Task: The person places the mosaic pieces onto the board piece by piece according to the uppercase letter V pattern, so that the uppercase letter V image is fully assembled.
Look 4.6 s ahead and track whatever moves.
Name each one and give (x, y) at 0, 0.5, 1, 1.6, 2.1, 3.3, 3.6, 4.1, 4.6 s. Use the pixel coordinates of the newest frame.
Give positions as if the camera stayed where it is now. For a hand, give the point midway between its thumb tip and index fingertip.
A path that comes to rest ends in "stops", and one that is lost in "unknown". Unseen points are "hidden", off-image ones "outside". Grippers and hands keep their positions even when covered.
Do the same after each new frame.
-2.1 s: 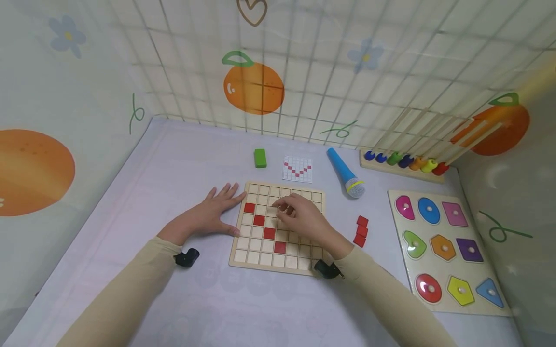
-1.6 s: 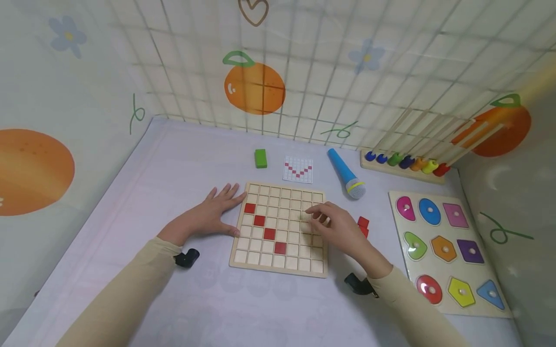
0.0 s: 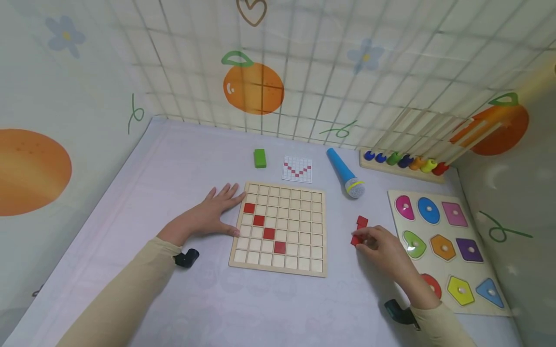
red square mosaic tile: (356, 240) (356, 241) (352, 240) (340, 234) (326, 235) (303, 237) (300, 237) (293, 237) (293, 237)
right hand: (353, 240) (353, 241) (350, 239) (338, 234) (324, 234) (301, 236) (297, 238) (292, 238) (290, 238)

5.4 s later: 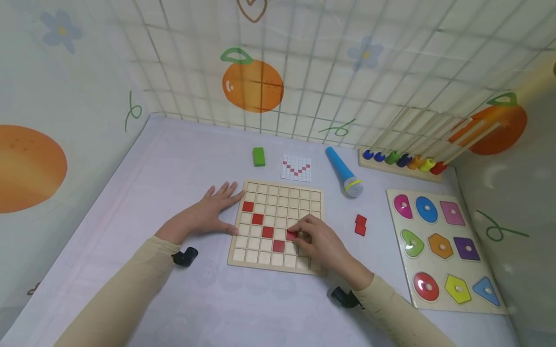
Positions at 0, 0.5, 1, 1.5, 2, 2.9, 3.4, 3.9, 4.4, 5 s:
red square mosaic tile: (360, 229) (360, 229) (360, 229) (360, 229) (360, 228) (353, 232) (352, 233) (346, 229) (339, 228) (327, 226)
right hand: (289, 237) (296, 235) (316, 233) (340, 230) (356, 229) (350, 232) (349, 233) (343, 229) (339, 226) (327, 225)

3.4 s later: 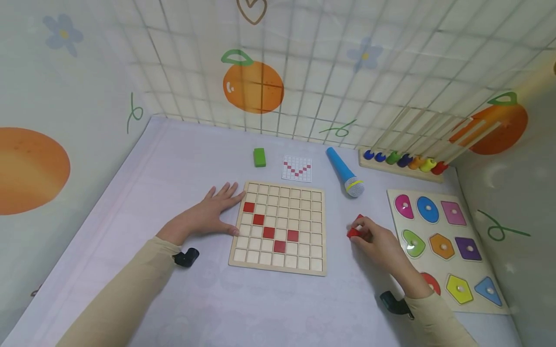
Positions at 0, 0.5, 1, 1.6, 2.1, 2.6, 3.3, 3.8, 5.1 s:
red square mosaic tile: (353, 233) (347, 229) (339, 228) (328, 227) (315, 227) (311, 226) (305, 225) stops
right hand: (350, 234) (344, 229) (340, 227) (327, 226) (315, 226) (309, 225) (304, 226) (302, 227) (317, 225)

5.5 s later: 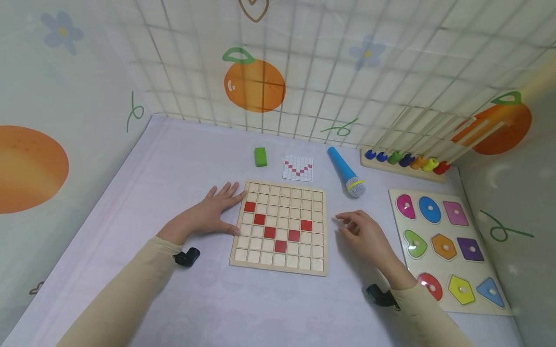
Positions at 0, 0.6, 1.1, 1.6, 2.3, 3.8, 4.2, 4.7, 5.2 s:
red square mosaic tile: (363, 220) (362, 220) (360, 220) (361, 221) (356, 219) (322, 216) (318, 215) stops
right hand: (337, 223) (357, 219) (359, 219) (359, 220) (355, 217) (322, 215) (318, 215) stops

